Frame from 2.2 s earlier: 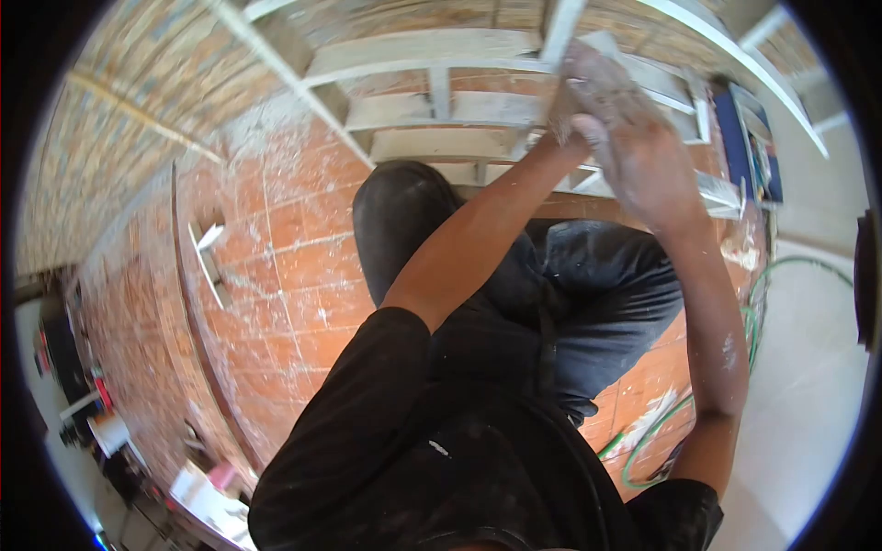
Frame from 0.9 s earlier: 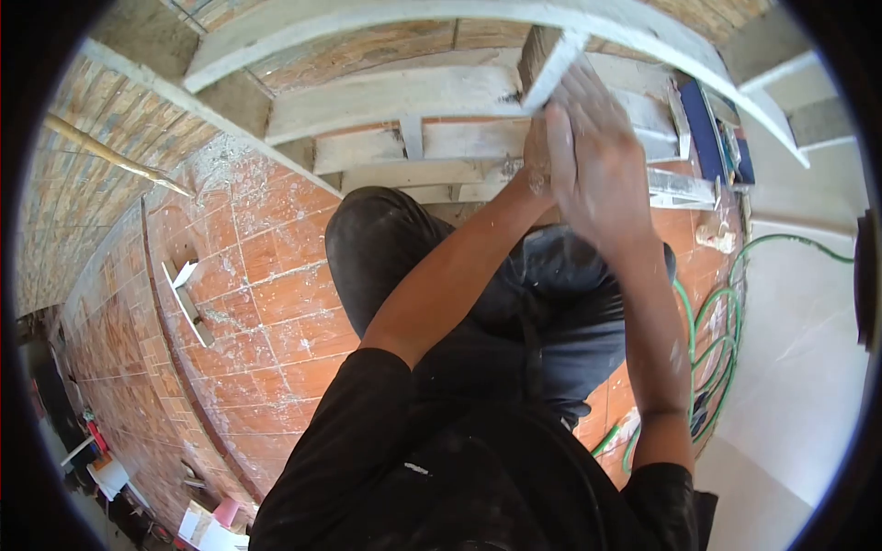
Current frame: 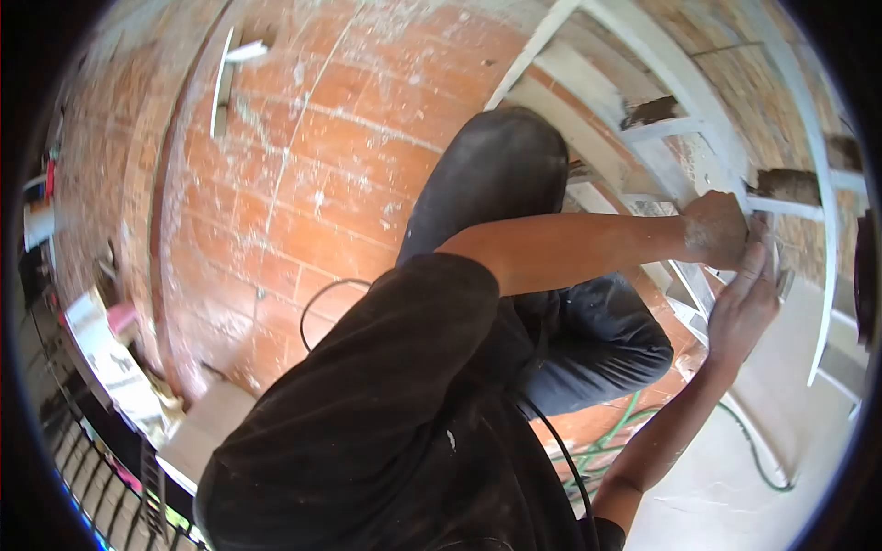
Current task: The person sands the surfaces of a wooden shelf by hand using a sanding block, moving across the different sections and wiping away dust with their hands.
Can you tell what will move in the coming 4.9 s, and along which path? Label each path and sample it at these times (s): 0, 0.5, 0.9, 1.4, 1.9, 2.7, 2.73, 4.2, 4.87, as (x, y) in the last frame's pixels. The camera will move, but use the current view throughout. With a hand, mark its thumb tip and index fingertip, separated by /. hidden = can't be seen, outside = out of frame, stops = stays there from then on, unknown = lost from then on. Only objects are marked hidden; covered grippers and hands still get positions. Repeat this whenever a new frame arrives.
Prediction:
white wooden shelf unit: (717, 158) (730, 164) (721, 162) (710, 172) (703, 170) (699, 138) (698, 141) (720, 155) (711, 168)
folded piece of sandpaper: (766, 241) (771, 250) (783, 244) (785, 224) (782, 214) (792, 201) (792, 203) hidden hidden
left hand: (744, 256)/(736, 236) (747, 254)/(743, 234) (752, 235)/(751, 226) (748, 247)/(753, 227) (747, 256)/(751, 236) (738, 229)/(736, 220) (737, 230)/(735, 221) (744, 219)/(748, 197) (749, 223)/(756, 198)
right hand: (766, 235)/(762, 214) (762, 276)/(766, 246) (770, 280)/(773, 247) (782, 256)/(788, 237) (758, 241)/(767, 218) (772, 212)/(774, 187) (770, 218)/(771, 192) (748, 221)/(758, 198) (753, 232)/(767, 216)

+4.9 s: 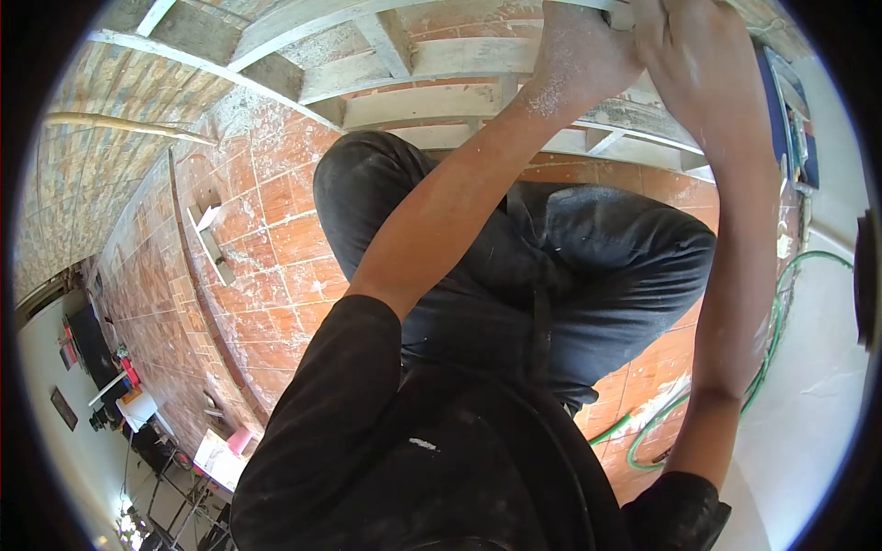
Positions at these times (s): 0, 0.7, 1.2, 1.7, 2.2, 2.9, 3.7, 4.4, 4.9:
white wooden shelf unit: (531, 11) (485, 8) (492, 9) (513, 28) (513, 33) (520, 37) (508, 18) (492, 21) outside
left hand: (633, 18)/outside (637, 38)/outside (639, 34)/outside (636, 42)/(632, 3) (633, 29)/(638, 3) (642, 60)/(628, 14) (585, 26)/outside (618, 35)/outside (626, 11)/outside
right hand: (610, 21)/outside (553, 3)/outside (629, 24)/outside (636, 16)/outside (650, 19)/outside (628, 34)/(642, 1) outside (549, 22)/outside outside

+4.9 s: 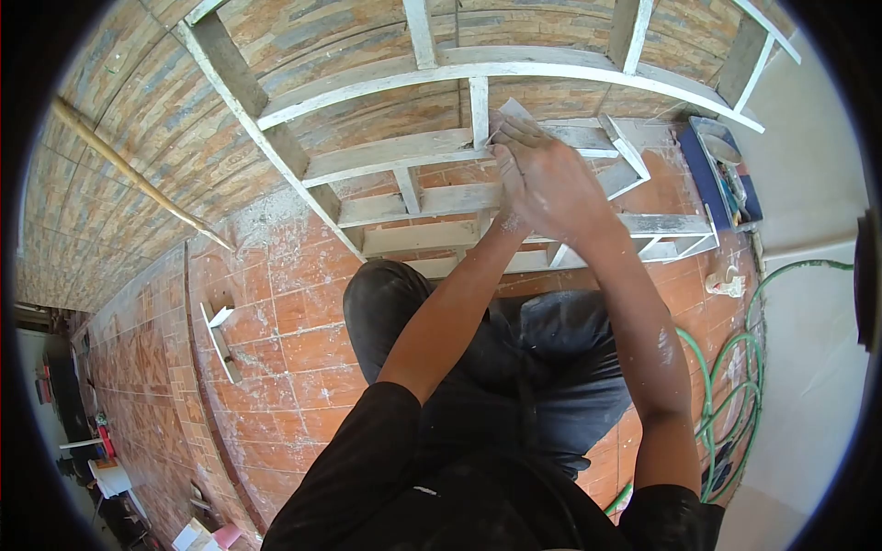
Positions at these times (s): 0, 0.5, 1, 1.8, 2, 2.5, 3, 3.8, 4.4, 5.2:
white wooden shelf unit: (471, 149) (476, 143) (479, 143) (483, 148) (485, 142) (499, 149) (498, 163) (493, 174) (495, 154) (515, 178)
folded piece of sandpaper: (513, 118) (512, 114) (510, 121) (520, 116) (520, 117) (521, 129) (521, 139) (523, 165) (538, 167) (561, 174)
left hand: (561, 157)/(545, 126) (564, 152)/(543, 123) (568, 151)/(545, 124) (573, 165)/(549, 138) (573, 167)/(552, 142) (577, 174)/(561, 150) (577, 183)/(567, 157) (581, 178)/(565, 158) (578, 163)/(567, 141) (587, 192)/(578, 174)
right hand: (502, 154)/(504, 145) (502, 136)/(518, 152) (518, 126)/(520, 124) (505, 168)/(508, 134) (490, 171)/(502, 128) (482, 186)/(513, 145) (517, 184)/(509, 155) (540, 165)/(515, 153) (568, 195)/(539, 183) (567, 189)/(541, 158)

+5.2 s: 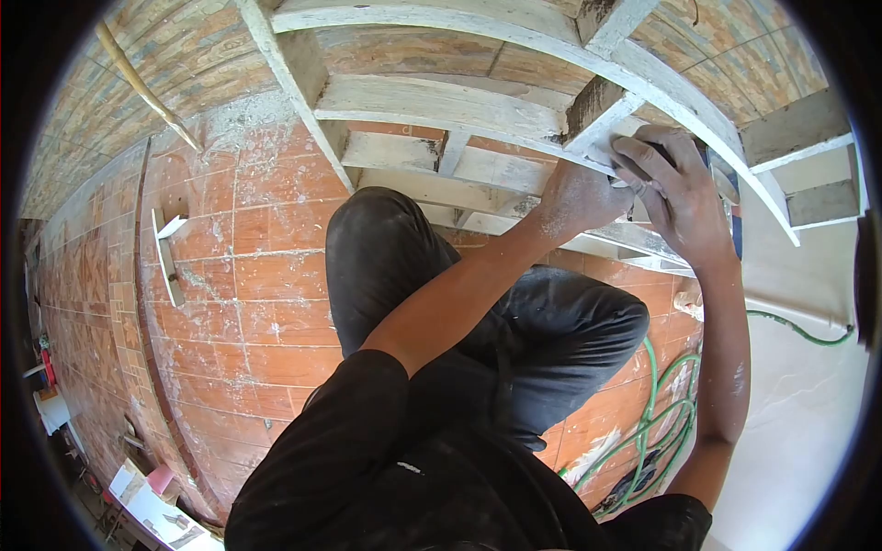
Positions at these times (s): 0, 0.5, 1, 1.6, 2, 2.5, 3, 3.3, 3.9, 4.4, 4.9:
white wooden shelf unit: (562, 143) (564, 146) (571, 150) (566, 154) (563, 154) (559, 153) (551, 160) (549, 161) (531, 159) (521, 148) (519, 142)
folded piece of sandpaper: (639, 163) (656, 186) (648, 184) (637, 174) (648, 175) (668, 182) (641, 189) (660, 198) (613, 185) stops
left hand: (632, 184)/(629, 164) (640, 187)/(636, 167) (644, 189)/(635, 162) (633, 188)/(629, 169) (639, 188)/(630, 180) (635, 179)/(625, 162) (611, 180)/(601, 149) (633, 198)/(627, 176) (611, 209)/(603, 199) (597, 210)/(590, 199) (597, 208)/(590, 197)
right hand: (637, 178)/(627, 139) (643, 186)/(654, 158) (623, 207)/(632, 165) (625, 183)/(627, 170) (645, 174)/(639, 166) (663, 185)/(650, 182) (646, 193)/(640, 184) (646, 200)/(633, 209) (614, 175)/(574, 191) (614, 185)/(580, 180) (626, 161)/(599, 157)

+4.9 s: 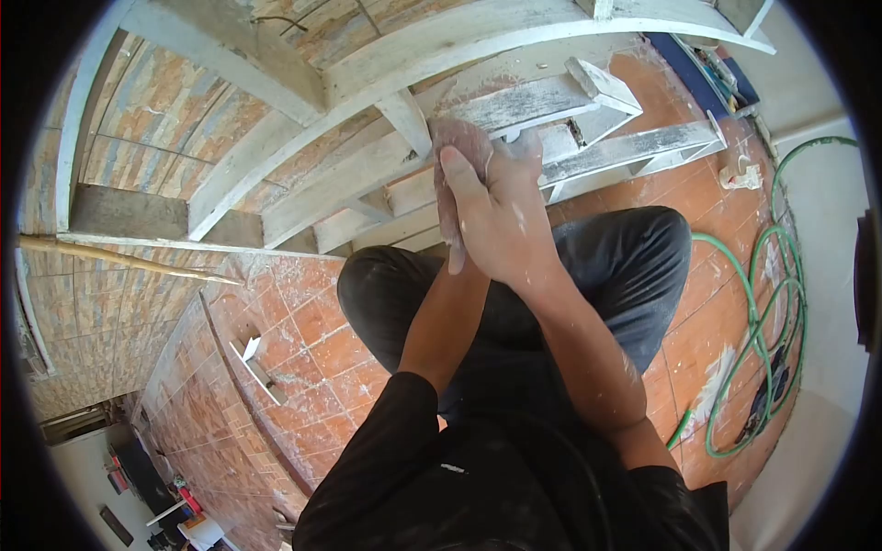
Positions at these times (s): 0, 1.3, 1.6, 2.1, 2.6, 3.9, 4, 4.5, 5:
white wooden shelf unit: (419, 154) (429, 165) (430, 163) (419, 133) (406, 99) (404, 120) (404, 137) (435, 149) (402, 173)
folded piece of sandpaper: (462, 149) (591, 192) (634, 209) (637, 215) (683, 232) (658, 226) (653, 223) (608, 226) (595, 223)
left hand: (530, 156)/(519, 151) (541, 132)/(531, 126) (542, 132)/(533, 116) (519, 102)/(511, 91) (471, 72)/(468, 70) (481, 94)/(470, 96) (494, 108)/(486, 109) (523, 154)/(524, 135) (531, 153)/(529, 133)
right hand: (450, 122)/(445, 133) (585, 210)/(559, 211) (616, 223)/(602, 236) (622, 215)/(605, 208) (675, 231)/(660, 224) (651, 224)/(644, 245) (645, 224)/(630, 221) (596, 230)/(582, 216) (584, 226)/(568, 221)

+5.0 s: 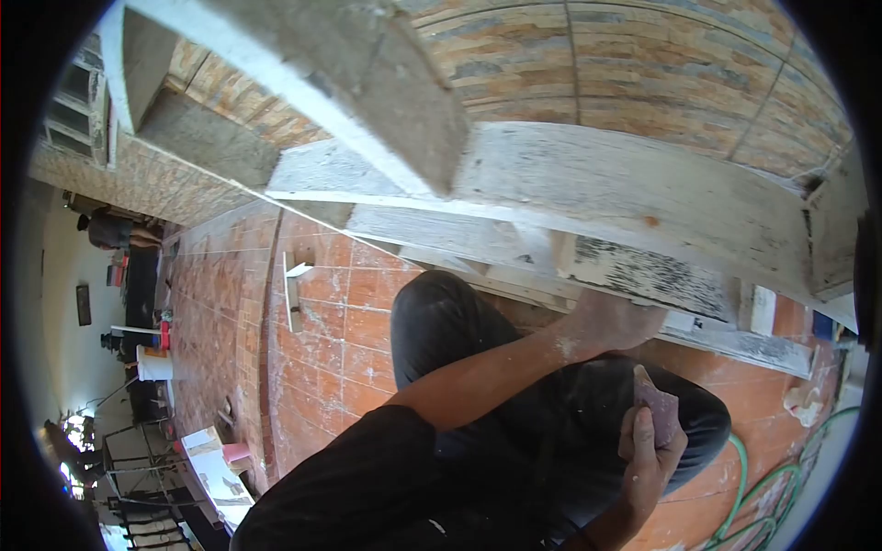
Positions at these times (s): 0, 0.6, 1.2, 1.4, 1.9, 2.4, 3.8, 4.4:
white wooden shelf unit: (524, 234) (543, 243) (553, 250) (555, 248) (555, 253) (564, 241) (577, 209) (621, 170)
folded piece of sandpaper: (656, 408) (671, 396) (615, 347) (619, 349) (604, 327) (591, 302) (699, 410) (699, 402)
left hand: (653, 297)/(663, 276) (664, 309)/(663, 305) (658, 320)/(656, 306) (663, 321)/(661, 307) (657, 331)/(658, 317) (658, 328)/(661, 312) (625, 308)/(632, 246) (413, 131)/(413, 125)
right hand: (646, 407)/(638, 385) (640, 396)/(644, 383) (584, 340)/(592, 319) (588, 341)/(598, 299) (585, 337)/(590, 313) (574, 307)/(577, 289) (674, 410)/(694, 364) (686, 400)/(671, 403)

